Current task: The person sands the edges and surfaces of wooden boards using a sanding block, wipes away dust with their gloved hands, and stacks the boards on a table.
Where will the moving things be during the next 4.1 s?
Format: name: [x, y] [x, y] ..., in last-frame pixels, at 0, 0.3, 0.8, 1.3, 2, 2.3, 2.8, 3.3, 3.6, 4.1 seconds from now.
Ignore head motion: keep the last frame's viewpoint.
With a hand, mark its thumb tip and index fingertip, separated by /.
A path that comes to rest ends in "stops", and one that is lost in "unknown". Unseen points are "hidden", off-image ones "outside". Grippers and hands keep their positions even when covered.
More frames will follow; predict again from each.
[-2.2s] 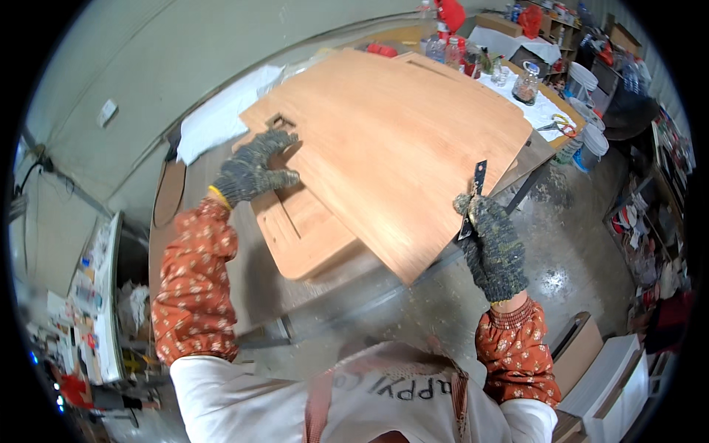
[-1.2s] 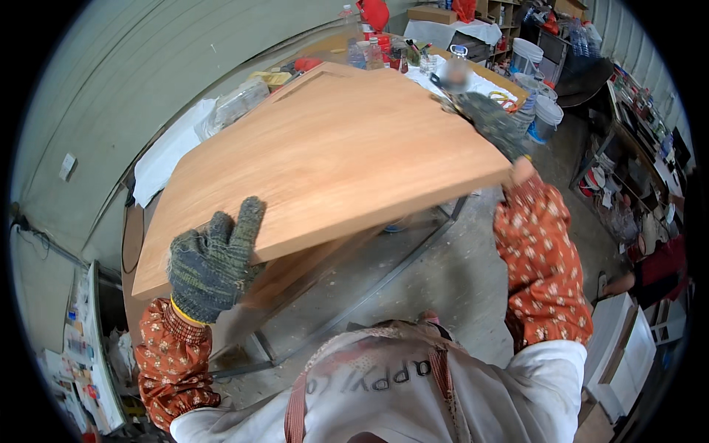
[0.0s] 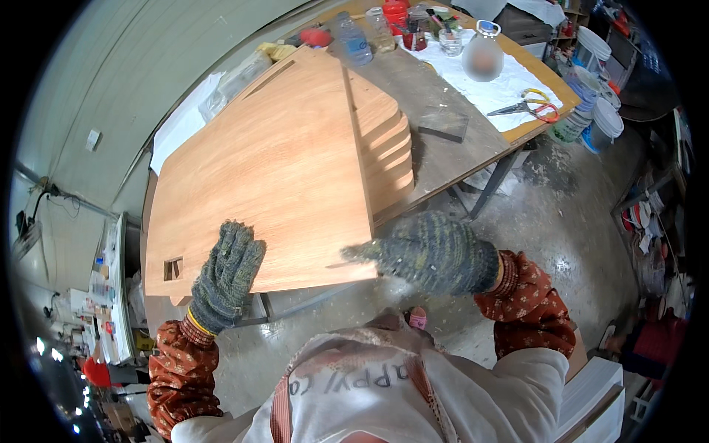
wooden board with rectangular cutout: [271, 183] [263, 191] [267, 200] [261, 191] [263, 176] [269, 179] [275, 166] [261, 172] [265, 166] [270, 160]
thin dark scraper blade: [357, 261] [344, 219] [337, 160] [365, 335] [358, 156] [383, 210] [423, 179] [414, 203] [404, 217] [409, 223]
left hand: [244, 279]/[257, 243] [243, 284]/[255, 257] [242, 282]/[242, 247] [242, 278]/[236, 235] [247, 255]/[247, 209] [248, 262]/[255, 207] [306, 244]/[315, 176] [356, 219]/[383, 153] [361, 217]/[384, 155] [355, 220]/[384, 156]
right hand: [388, 263]/[344, 246] [371, 230]/[335, 207] [362, 188]/[327, 167] [389, 284]/[349, 284] [394, 201]/[364, 178] [422, 231]/[389, 221] [443, 230]/[423, 214] [413, 227]/[411, 220] [392, 243]/[383, 230] [400, 246]/[386, 228]

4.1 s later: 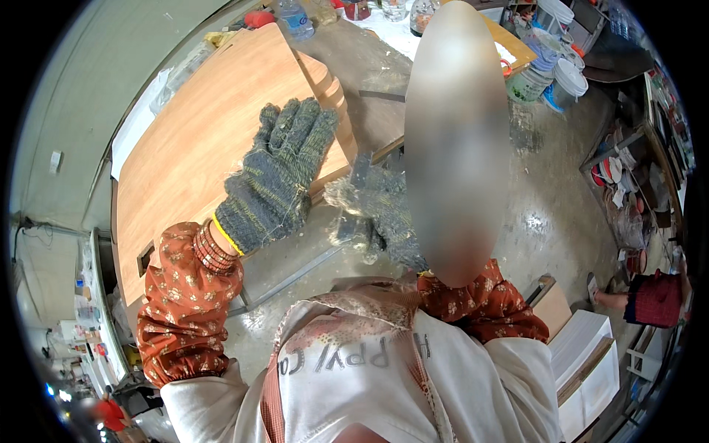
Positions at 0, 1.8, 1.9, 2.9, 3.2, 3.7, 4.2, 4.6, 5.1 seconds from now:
wooden board with rectangular cutout: [216, 138] [211, 148] [213, 149] [218, 143] [219, 137] [227, 130] [230, 134] [227, 127] [216, 143]
thin dark scraper blade: [357, 179] [337, 148] [332, 130] [340, 141] [333, 205] [338, 162] [328, 158] [339, 148] [325, 149]
left hand: [305, 185]/[324, 118] [300, 189]/[305, 119] [300, 190]/[305, 120] [296, 199]/[305, 116] [293, 201]/[302, 119] [298, 194]/[309, 117] [300, 200]/[297, 123] [293, 197]/[306, 117] [293, 193]/[305, 116]
right hand: [351, 202]/[334, 187] [362, 166]/[322, 150] [359, 156]/[320, 137] [364, 167]/[325, 148] [367, 194]/[323, 190] [357, 187]/[323, 162] [349, 187]/[314, 161] [367, 167]/[328, 143] [366, 141]/[314, 139]

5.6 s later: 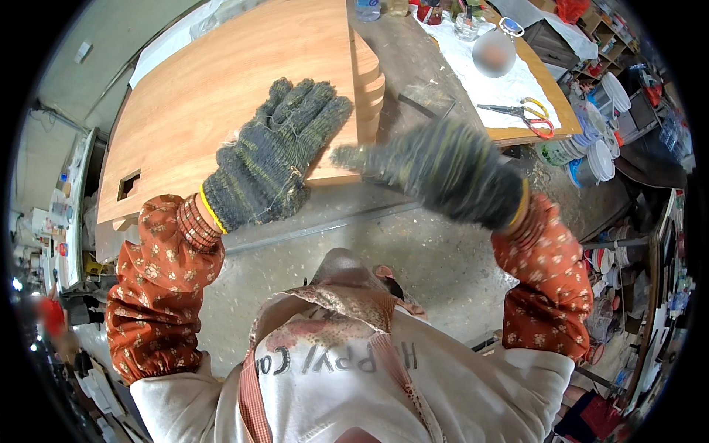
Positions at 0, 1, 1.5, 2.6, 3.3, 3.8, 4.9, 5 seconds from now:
wooden board with rectangular cutout: [238, 100] [250, 96] [247, 97] [202, 113] [245, 110] [252, 103] [260, 98] [260, 102]
thin dark scraper blade: [353, 162] [366, 184] [366, 177] [411, 192] [309, 147] [442, 117] [380, 113] [442, 105]
left hand: [305, 155]/[343, 102] [312, 177]/[347, 108] [310, 175]/[347, 112] [245, 196]/[241, 139] [185, 217]/[168, 189] [177, 215]/[162, 190] stops
right hand: [390, 173]/[350, 148] [358, 201]/[368, 155] [349, 191]/[378, 140] [402, 192]/[402, 182] [307, 178]/[293, 139] [397, 135]/[410, 97] [390, 144]/[378, 97] [427, 124]/[438, 88]

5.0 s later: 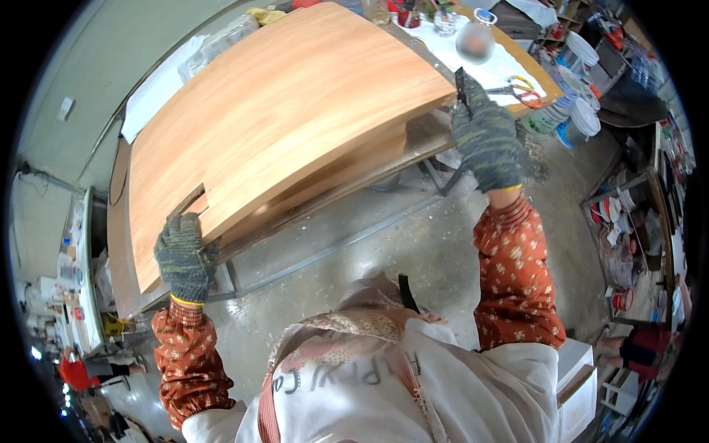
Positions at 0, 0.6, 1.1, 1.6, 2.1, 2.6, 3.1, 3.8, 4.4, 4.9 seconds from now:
wooden board with rectangular cutout: [282, 116] [251, 125] [198, 164] [177, 174] [165, 168] [175, 156] [199, 157] [179, 183] [191, 169] [170, 156]
thin dark scraper blade: [462, 91] [345, 120] [223, 206] [180, 249] [169, 303] [341, 169] [306, 150] [216, 315] [213, 323] [213, 232]
left hand: [211, 241]/[190, 217] [157, 250]/[156, 221] [157, 233]/[164, 209] [169, 227]/[173, 204] [170, 231]/[175, 208] [206, 253]/[210, 195] [235, 236]/[228, 211] [183, 266]/[195, 218] [222, 212]/[233, 191] [195, 203]/[200, 174]
right hand: [454, 108]/[455, 77] [318, 163]/[320, 113] [236, 234]/[217, 202] [203, 268]/[180, 250] [189, 308]/[170, 286] [333, 168]/[352, 135] [305, 146]/[302, 127] [230, 329]/[214, 305] [217, 339]/[206, 313] [221, 259]/[210, 227]

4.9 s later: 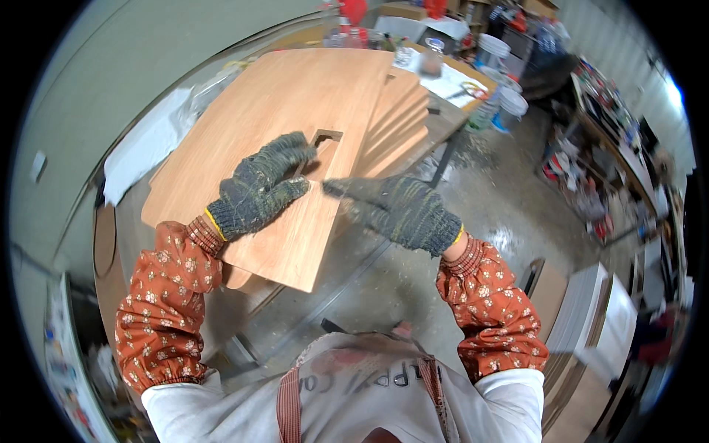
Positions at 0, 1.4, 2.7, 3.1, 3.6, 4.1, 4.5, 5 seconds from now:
wooden board with rectangular cutout: [271, 138] [325, 81] [296, 98] [299, 96] [291, 105] [275, 151] [292, 109] [303, 102]
gray sanding block: [433, 106] [415, 108] [386, 46] [395, 59] [381, 45] [298, 44] [324, 41] [340, 36]
left hand: [300, 182]/[306, 153] [359, 120]/[339, 107] [335, 75]/[336, 68] [334, 72]/[332, 69] [302, 63]/[295, 57] [295, 122]/[289, 113] [304, 80]/[290, 72] [297, 64]/[284, 54]
right hand: [354, 212]/[334, 189] [415, 121]/[407, 110] [379, 87]/[375, 67] [377, 87]/[375, 74] [380, 79]/[368, 63] [281, 73]/[265, 73] [317, 71]/[302, 65] [331, 68]/[316, 59]

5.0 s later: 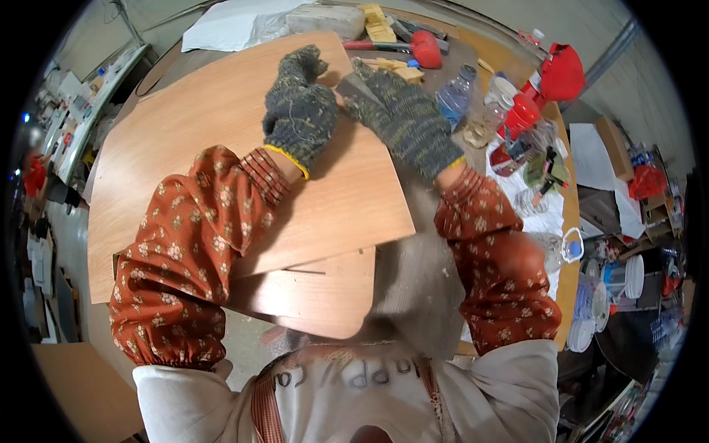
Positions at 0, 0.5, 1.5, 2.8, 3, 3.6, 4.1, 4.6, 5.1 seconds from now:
wooden board with rectangular cutout: [244, 155] [227, 162] [226, 203] [215, 210] [184, 224] [184, 245] [211, 266] [208, 258] [214, 245]
gray sanding block: [357, 95] [404, 184] [427, 225] [430, 119] [241, 285] [322, 165] [353, 183] [347, 238] [324, 400]
left hand: [318, 80]/[309, 51] [288, 123]/[291, 101] [191, 317]/[188, 293] [208, 323]/[205, 296] [226, 336]/[211, 300] [202, 332]/[207, 310] [242, 354]/[250, 340] [270, 346]/[276, 320] [219, 320]/[240, 307]
right hand: [369, 125]/[351, 93] [387, 225]/[407, 179] [412, 242]/[414, 207] [412, 129]/[412, 95] [266, 290]/[238, 271] [337, 192]/[321, 155] [362, 224]/[332, 184] [348, 272]/[332, 237] [307, 402]/[334, 400]

